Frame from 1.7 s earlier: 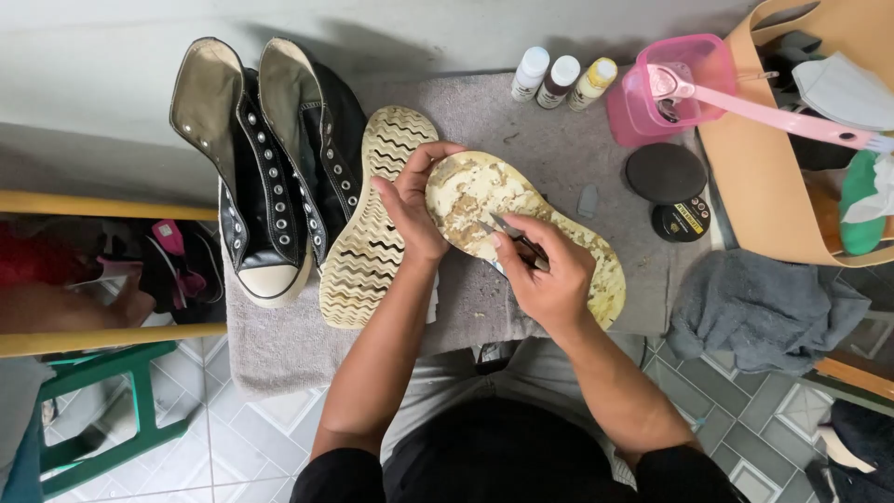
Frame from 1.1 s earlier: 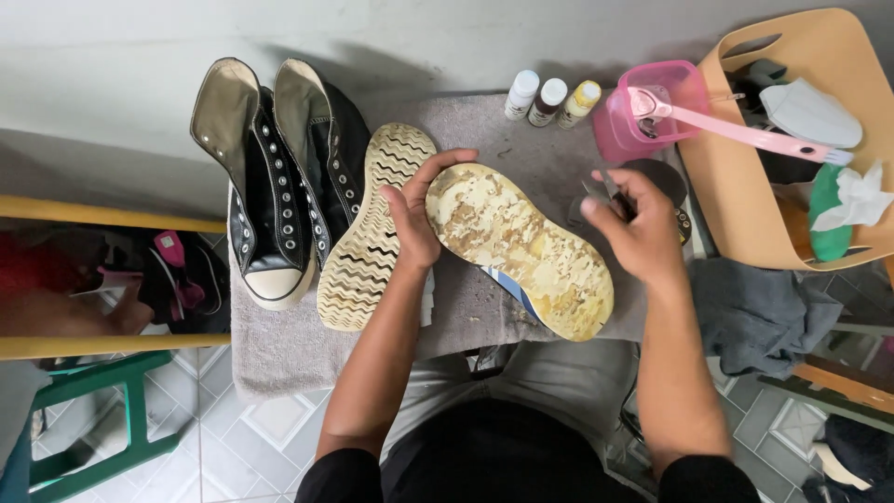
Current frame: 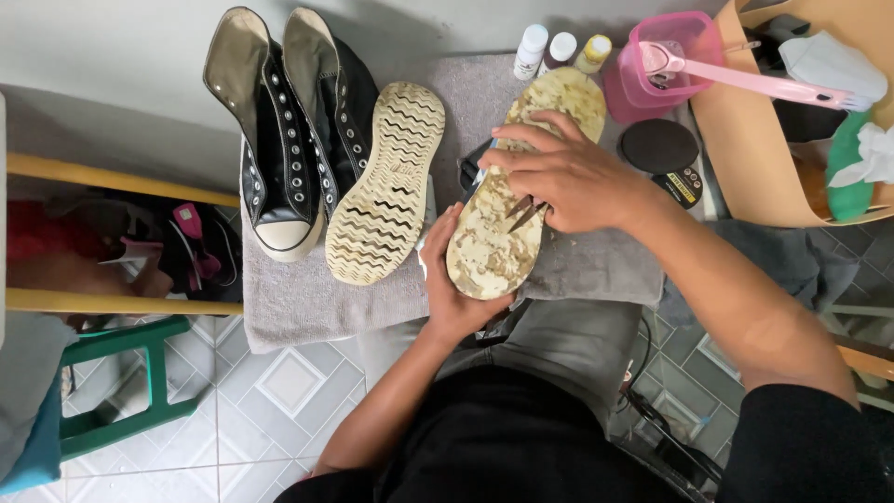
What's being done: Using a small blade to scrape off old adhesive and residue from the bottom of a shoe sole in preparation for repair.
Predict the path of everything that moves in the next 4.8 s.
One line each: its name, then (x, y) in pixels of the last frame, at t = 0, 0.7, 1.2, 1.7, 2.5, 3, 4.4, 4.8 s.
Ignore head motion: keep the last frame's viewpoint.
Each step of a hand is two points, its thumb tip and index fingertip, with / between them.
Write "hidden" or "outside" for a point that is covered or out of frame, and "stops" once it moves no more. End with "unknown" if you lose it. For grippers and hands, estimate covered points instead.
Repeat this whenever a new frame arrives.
black thread snips: (528, 211) (541, 252) (530, 247) (536, 244) (541, 248) (541, 244) (572, 269) (560, 268)
left hand: (522, 290)/(450, 218) (543, 261)/(466, 199) (542, 268)/(478, 206) (546, 269)/(475, 204) (543, 269)/(468, 203) stops
right hand: (548, 199)/(536, 196) (531, 255)/(528, 239) (513, 251)/(516, 239) (518, 244)/(520, 234) (521, 245)/(524, 235) (520, 250)/(521, 235) (552, 264)/(565, 258) (545, 264)/(555, 258)

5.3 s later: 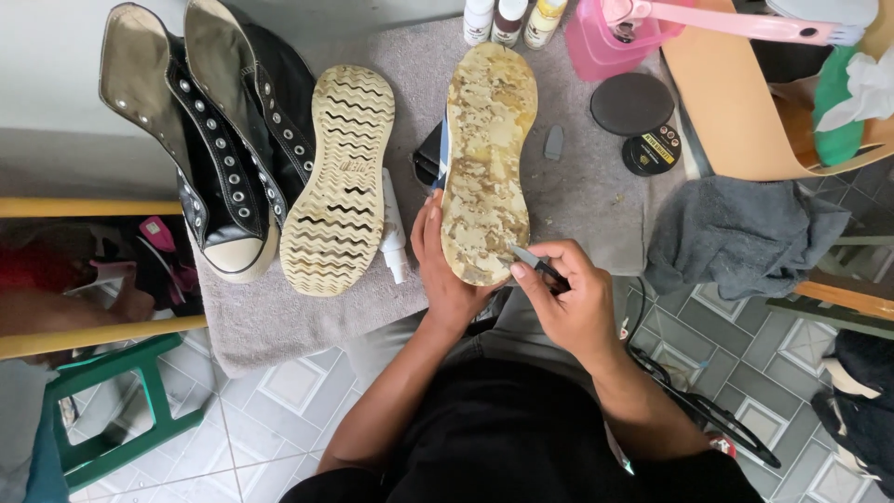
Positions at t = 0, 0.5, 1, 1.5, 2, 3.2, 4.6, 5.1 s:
black thread snips: (539, 267) (573, 219) (576, 194) stops
left hand: (523, 261)/(432, 204) (522, 262)/(431, 205) (522, 263)/(437, 208) (518, 255)/(450, 212) (522, 262)/(442, 209) stops
right hand: (518, 264)/(533, 257) (558, 212)/(573, 206) (500, 256)/(499, 249) (503, 260)/(512, 265) (511, 239)/(508, 247) (506, 244)/(503, 254) stops

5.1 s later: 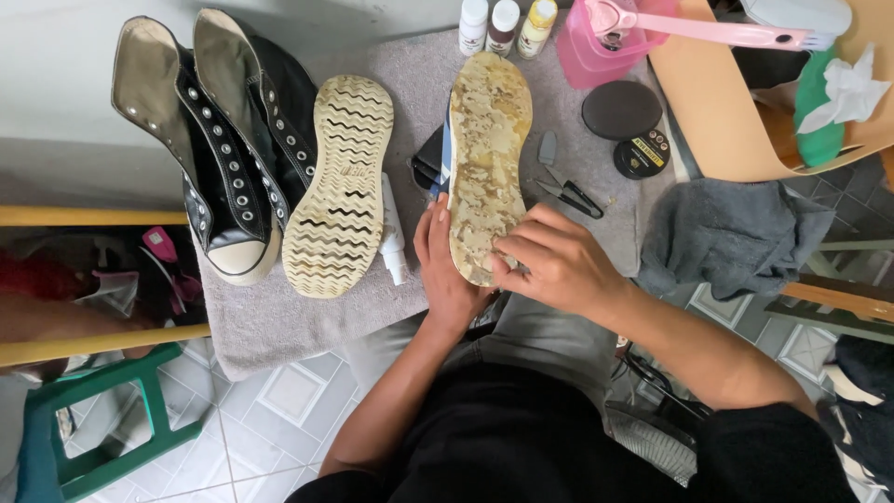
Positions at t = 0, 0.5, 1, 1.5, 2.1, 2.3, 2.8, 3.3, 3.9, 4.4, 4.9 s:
right hand: (498, 248)/(497, 251) (496, 252)/(498, 252) (504, 251)/(504, 260) (495, 253)/(504, 248) (493, 252)/(502, 253) (504, 247)/(501, 252) (506, 254)/(500, 268) (505, 250)/(509, 269) (500, 249)/(496, 247) (506, 242)/(501, 251) (488, 270)/(491, 265)

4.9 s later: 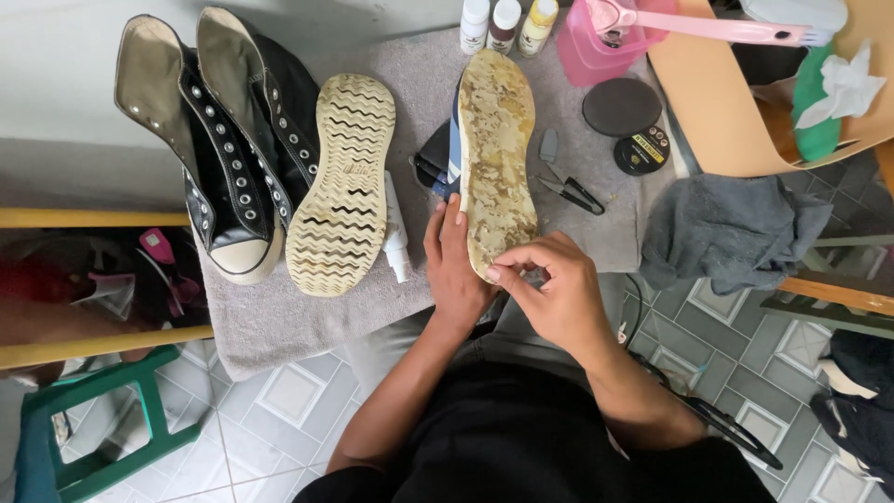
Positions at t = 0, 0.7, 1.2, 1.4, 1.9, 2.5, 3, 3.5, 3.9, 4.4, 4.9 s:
black thread snips: (573, 191) (573, 191) (573, 191) (573, 191) (578, 202) (619, 224) (532, 227) (522, 219) (519, 223) (528, 236) (525, 228)
left hand: (514, 248)/(460, 210) (515, 255)/(468, 213) (522, 263)/(446, 211) (526, 260)/(439, 208) (528, 293)/(443, 209) (463, 227)/(448, 167) (484, 232)/(464, 170) (484, 232)/(461, 173) stops
right hand: (492, 264)/(496, 258) (498, 273)/(506, 275) (549, 249)/(541, 267) (574, 231)/(585, 201) (571, 213)/(588, 182) (593, 207)/(588, 222) (515, 220)/(513, 228) (506, 218)/(509, 224) (502, 215)/(506, 223) (503, 220)/(512, 218) (496, 208)/(512, 223)

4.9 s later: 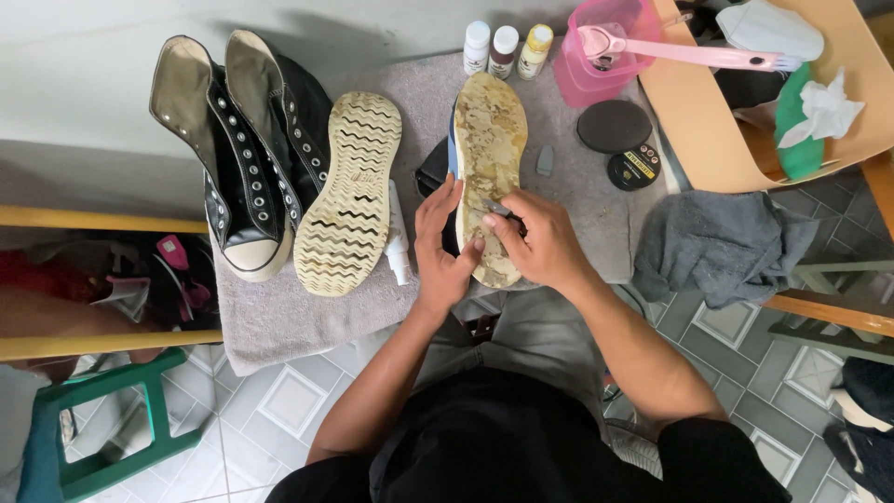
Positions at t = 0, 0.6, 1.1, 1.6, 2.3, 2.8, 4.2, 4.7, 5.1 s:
black thread snips: (506, 215) (528, 185) (593, 191) stops
left hand: (483, 237)/(458, 183) (494, 241)/(470, 183) (495, 252)/(467, 183) (544, 287)/(485, 201) (561, 293)/(495, 209) (560, 292)/(495, 211) (560, 288)/(498, 214) (558, 284)/(495, 210) (561, 293)/(499, 216)
right hand: (490, 211)/(505, 226) (513, 180)/(522, 200) (525, 210)/(529, 190) (501, 230)/(513, 219) (519, 224)/(524, 231) (519, 220)/(520, 231) (514, 235)/(525, 234) (511, 237)/(537, 230) (522, 242)/(542, 223)

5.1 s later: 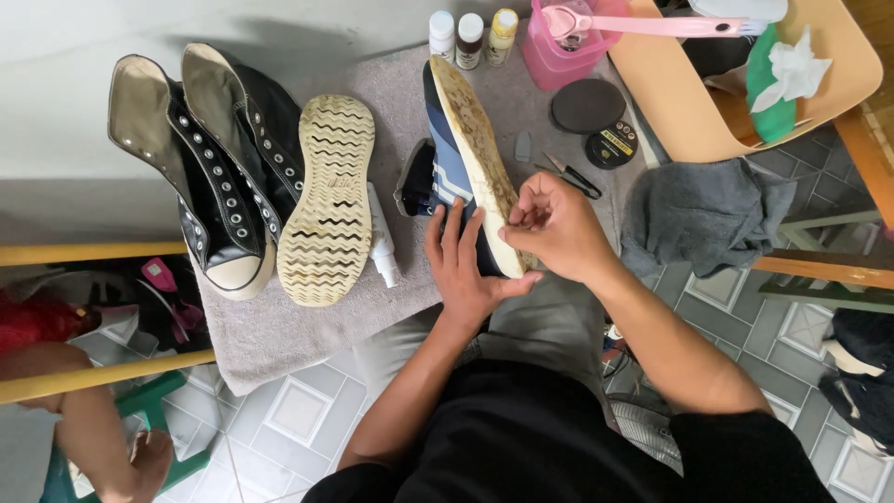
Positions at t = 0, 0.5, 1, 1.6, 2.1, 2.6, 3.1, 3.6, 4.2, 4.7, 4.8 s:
blue sneaker with glue-crusted sole: (469, 166) (466, 170) (450, 175) (462, 140) (457, 148) (455, 146) (470, 141) stops
left hand: (549, 282)/(479, 212) (526, 268)/(458, 205) (420, 223)/(418, 196) (443, 232)/(430, 195) (431, 234)/(425, 208) (432, 236)/(421, 205) (439, 235)/(432, 210) (435, 238)/(426, 209) stops
right hand: (505, 235)/(523, 214) (522, 195)/(541, 184) (472, 252)/(484, 191) (473, 245)/(508, 171) (463, 256)/(501, 187) (458, 255)/(496, 189) (467, 256)/(508, 188) (460, 257)/(502, 188) stops

